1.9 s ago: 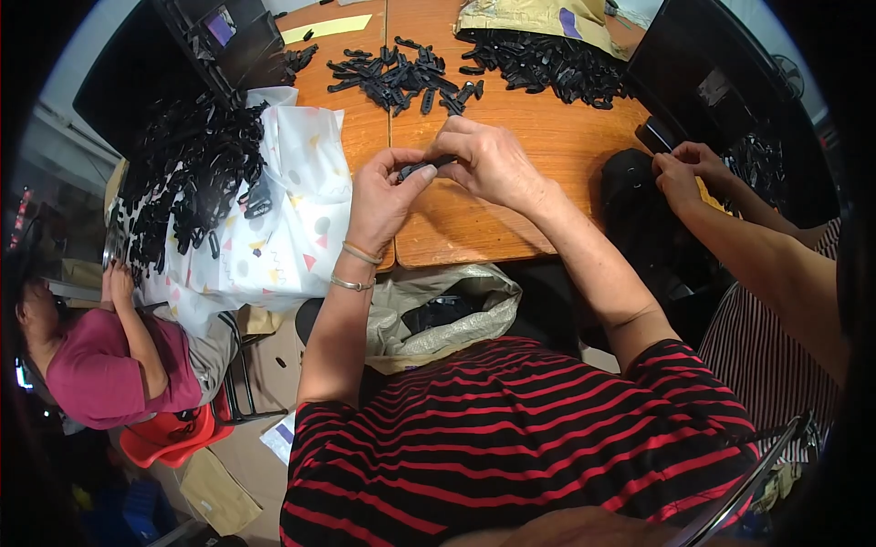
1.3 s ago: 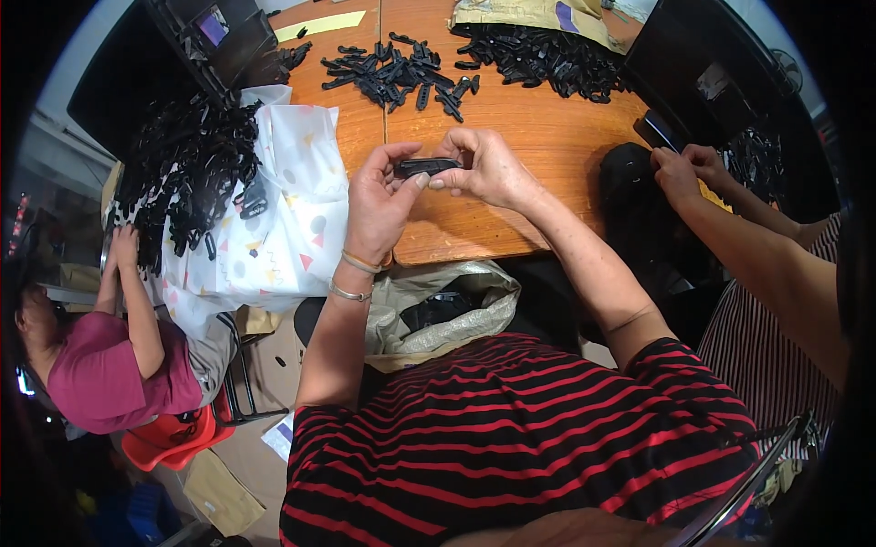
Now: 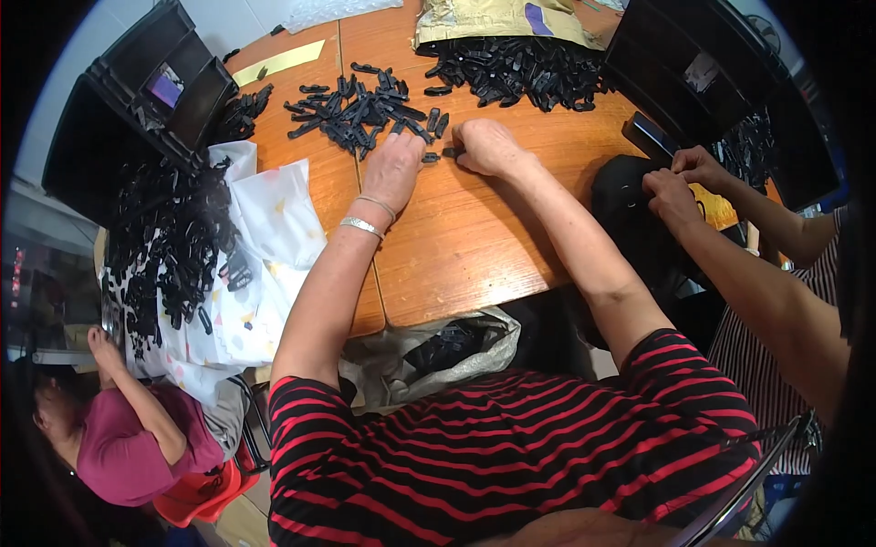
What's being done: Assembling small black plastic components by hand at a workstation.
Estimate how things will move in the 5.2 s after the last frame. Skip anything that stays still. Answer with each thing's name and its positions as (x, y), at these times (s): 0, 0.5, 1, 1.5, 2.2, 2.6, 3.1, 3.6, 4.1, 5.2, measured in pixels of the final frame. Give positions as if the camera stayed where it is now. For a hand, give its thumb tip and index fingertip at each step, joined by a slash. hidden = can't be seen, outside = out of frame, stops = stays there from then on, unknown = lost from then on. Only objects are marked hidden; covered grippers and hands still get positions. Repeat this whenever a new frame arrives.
black plastic clip base: (427, 159) (418, 206) (429, 239) (417, 234) (402, 234) (405, 245) (403, 276) hidden hidden hidden
black plastic clip cover: (452, 152) (436, 200) (438, 207) (438, 218) (418, 232) (412, 239) (409, 278) hidden hidden hidden
black plastic clip base: (394, 138) (394, 138) (394, 138) (394, 138) (394, 138) (394, 138) (394, 138) (394, 138) (403, 137) (397, 213)
black plastic clip cover: hidden hidden hidden hidden hidden hidden (440, 133) (446, 127) (446, 133) (422, 221)
left hand: (416, 158)/(418, 151) (417, 206)/(417, 191) (423, 239)/(425, 221) (415, 238)/(413, 219) (412, 243)/(406, 219) (421, 254)/(404, 226) (418, 273)/(417, 267) (410, 192)/(402, 179) (403, 146)/(396, 139) (406, 214)/(398, 196)
right hand: (466, 151)/(462, 141) (437, 202)/(427, 180) (438, 201)/(442, 199) (441, 226)/(437, 207) (426, 243)/(421, 225) (414, 257)/(418, 226) (427, 277)/(433, 256) (450, 128)/(445, 116) (446, 141)/(447, 129) (425, 212)/(421, 194)

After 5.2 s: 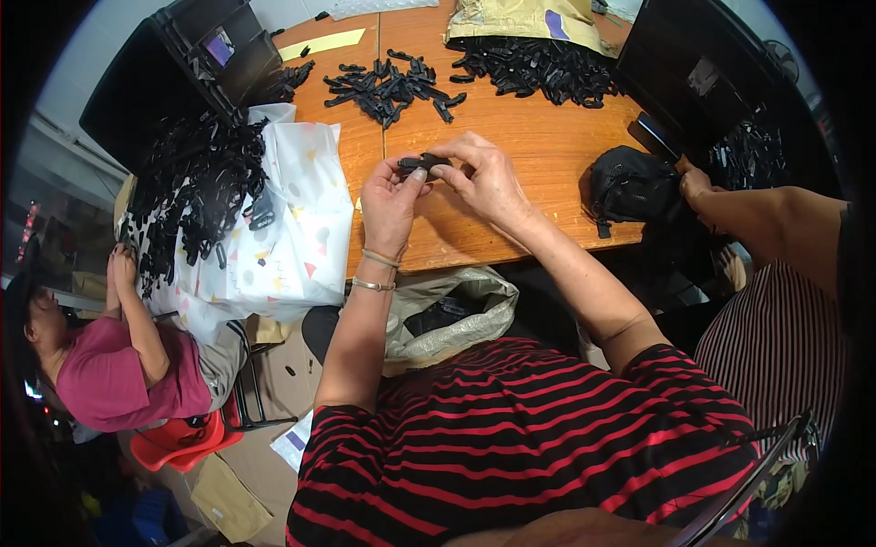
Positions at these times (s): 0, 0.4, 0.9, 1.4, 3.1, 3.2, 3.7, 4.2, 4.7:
black plastic clip base: (413, 167) (408, 172) (416, 182) (418, 194) hidden hidden hidden hidden hidden
black plastic clip cover: (434, 161) (422, 170) (424, 179) (423, 189) hidden hidden hidden hidden hidden
black plastic clip base: hidden hidden hidden hidden (431, 154) (432, 154) (410, 161) (411, 165) (407, 167)
black plastic clip cover: hidden hidden hidden hidden (464, 146) (463, 145) (437, 154) (434, 159) (427, 167)
left hand: (422, 169)/(417, 156) (430, 178)/(416, 153) (428, 183)/(420, 169) (424, 194)/(420, 182) (421, 163)/(417, 153) (421, 163)/(417, 153) (427, 164)/(420, 156) (416, 171)/(411, 158) (415, 170)/(409, 153)
right hand: (438, 169)/(437, 153) (433, 182)/(430, 164) (430, 194)/(433, 167) (422, 205)/(430, 184) (461, 158)/(468, 146) (459, 158)/(466, 145) (437, 163)/(440, 146) (440, 168)/(434, 155) (437, 172)/(431, 157)

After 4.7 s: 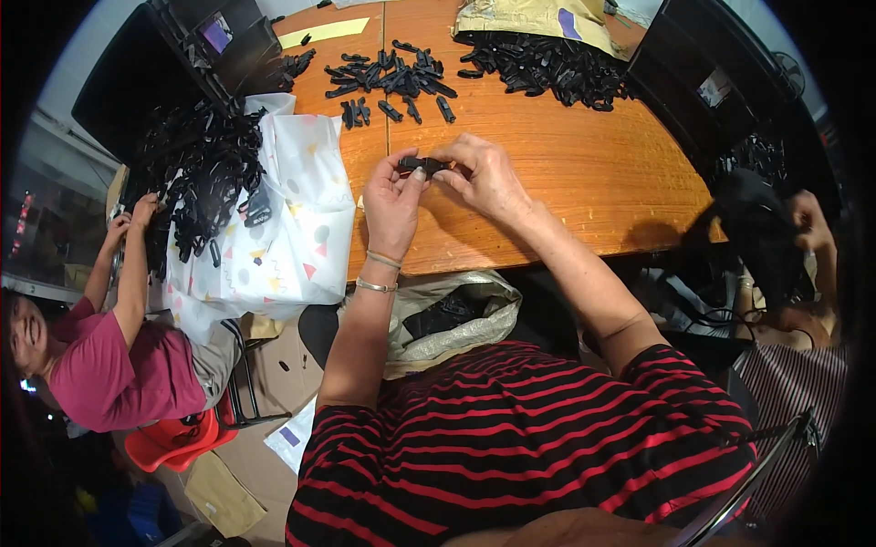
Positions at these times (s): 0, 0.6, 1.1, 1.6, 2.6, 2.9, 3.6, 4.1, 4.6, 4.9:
black plastic clip base: (413, 165) (418, 172) (426, 185) (442, 218) hidden hidden hidden hidden hidden hidden
black plastic clip cover: (434, 165) (432, 169) (434, 182) (452, 217) hidden hidden hidden hidden hidden hidden
pile of black plastic clip bases: (390, 81) (390, 81) (390, 81) (390, 81) (390, 81) (402, 81) (431, 104) (432, 119) (436, 121) (445, 126)
bunch of black plastic clip covers: hidden hidden hidden hidden hidden hidden (497, 50) (492, 55) (550, 102) (555, 107)
left hand: (421, 168)/(416, 150) (435, 179)/(421, 153) (435, 188)/(428, 169) (437, 212)/(435, 204) (364, 62)/(342, 54) (382, 64)/(365, 59) (424, 45)/(404, 34) (451, 76)/(438, 61) (463, 126)/(462, 100) (464, 162)/(464, 135)
right hand: (444, 172)/(439, 155) (440, 178)/(438, 153) (430, 197)/(440, 173) (442, 238)/(458, 219) (469, 282)/(463, 262) (473, 264)/(469, 251) (456, 80)/(458, 62) (460, 74)/(471, 62) (505, 121)/(501, 106) (541, 147)/(537, 129)

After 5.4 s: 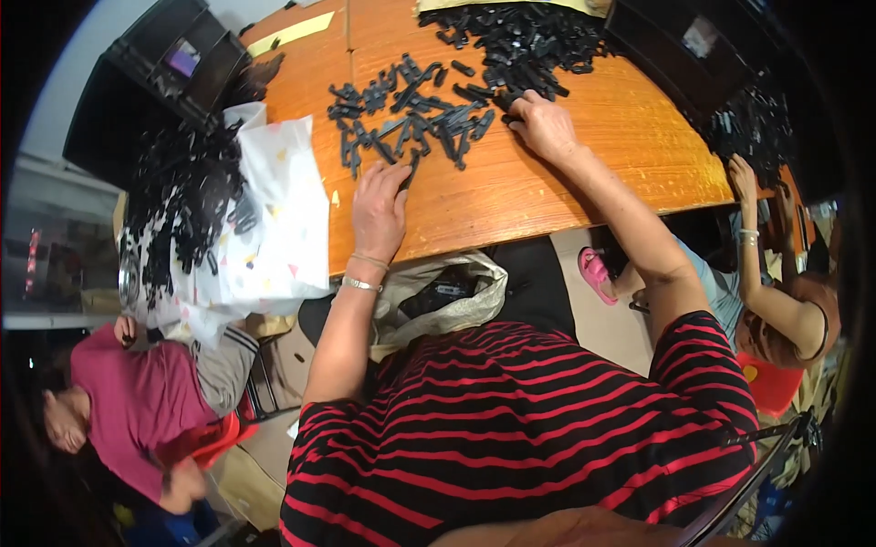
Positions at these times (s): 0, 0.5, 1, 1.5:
black plastic clip base: (411, 167) (420, 174) (410, 197) (414, 198)
black plastic clip cover: (512, 118) (499, 142) (432, 178) (433, 178)
left hand: (401, 189)/(404, 171) (408, 180)/(402, 173) (421, 200)/(411, 189) (414, 199)/(404, 179)
right hand: (513, 123)/(515, 112) (497, 146)/(497, 134) (438, 184)/(439, 162) (434, 188)/(435, 174)

